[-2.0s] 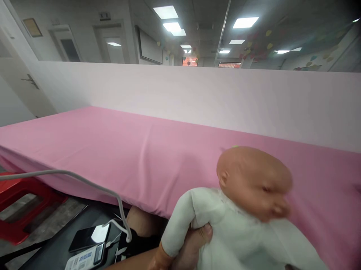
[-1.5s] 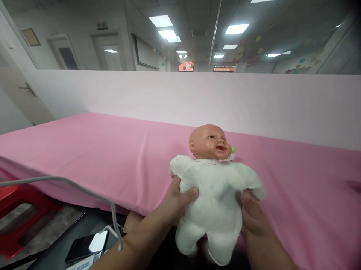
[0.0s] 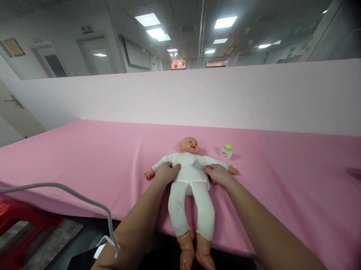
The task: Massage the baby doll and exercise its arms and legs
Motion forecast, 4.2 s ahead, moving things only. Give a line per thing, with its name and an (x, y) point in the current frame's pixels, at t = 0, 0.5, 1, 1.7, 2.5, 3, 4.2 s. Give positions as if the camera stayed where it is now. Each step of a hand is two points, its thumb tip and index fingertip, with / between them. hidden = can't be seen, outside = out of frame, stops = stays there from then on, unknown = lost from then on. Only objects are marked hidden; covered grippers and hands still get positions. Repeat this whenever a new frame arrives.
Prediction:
left hand: (179, 165)/(174, 171) (179, 148)/(176, 145) (179, 138)/(181, 143) (183, 140)/(183, 142) (188, 141)/(184, 139) (184, 141)/(183, 139) (183, 142)/(183, 138)
right hand: (201, 167)/(205, 173) (204, 152)/(205, 155) (195, 138)/(191, 139) (192, 140)/(193, 139) (190, 141)/(191, 138) (193, 142)/(192, 138) (192, 142)/(190, 138)

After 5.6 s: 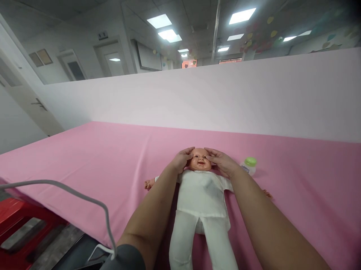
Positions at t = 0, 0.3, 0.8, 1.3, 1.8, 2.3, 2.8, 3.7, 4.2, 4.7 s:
left hand: (195, 155)/(195, 148) (198, 156)/(196, 149) (201, 151)/(197, 149) (195, 153)/(195, 148) (201, 154)/(196, 149) (199, 151)/(195, 148) (197, 156)/(195, 148) (197, 151)/(195, 149) (196, 155)/(195, 149) (200, 153)/(196, 150)

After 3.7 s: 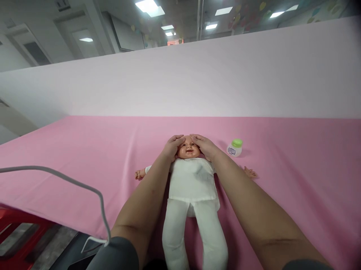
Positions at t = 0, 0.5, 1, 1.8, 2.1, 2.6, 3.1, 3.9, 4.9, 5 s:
left hand: (185, 139)/(184, 137) (184, 143)/(184, 137) (188, 140)/(184, 138) (183, 143)/(184, 137) (187, 142)/(184, 136) (193, 158)/(182, 137) (191, 159)/(183, 137) (185, 155)/(181, 137) stops
right hand: (190, 138)/(189, 136) (193, 142)/(191, 135) (188, 140)/(188, 135) (194, 143)/(192, 135) (190, 139)/(191, 131) (190, 156)/(195, 136) (191, 158)/(195, 135) (194, 154)/(194, 136) stops

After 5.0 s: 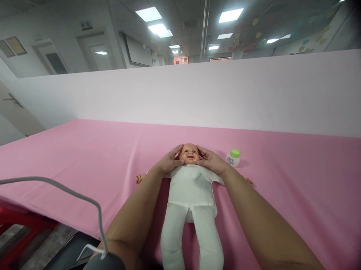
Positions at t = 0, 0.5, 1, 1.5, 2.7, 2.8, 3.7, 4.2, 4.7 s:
left hand: (185, 162)/(183, 145) (193, 165)/(183, 144) (190, 163)/(183, 145) (188, 162)/(183, 144) (186, 161)/(183, 145) (185, 160)/(182, 144) (189, 162)/(182, 144) (186, 160)/(183, 144) (191, 165)/(182, 144)

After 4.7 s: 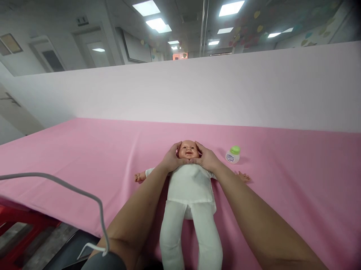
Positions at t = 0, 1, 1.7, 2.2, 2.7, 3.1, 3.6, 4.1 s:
left hand: (190, 162)/(181, 142) (186, 158)/(182, 142) (189, 161)/(181, 142) (185, 158)/(182, 143) (184, 155)/(182, 143) (174, 152)/(175, 148) (142, 175)/(141, 175) (144, 178)/(140, 178)
right hand: (189, 161)/(195, 140) (194, 158)/(194, 141) (191, 161)/(195, 141) (196, 160)/(193, 142) (195, 155)/(194, 142) (204, 146)/(200, 146) (240, 172)/(240, 167) (241, 183)/(240, 177)

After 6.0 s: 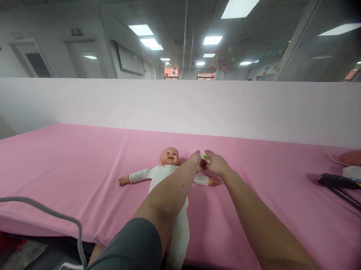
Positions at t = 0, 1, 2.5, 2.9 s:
right hand: (210, 166)/(205, 151) (169, 192)/(176, 160) (147, 226)/(155, 186) (130, 251)/(141, 195)

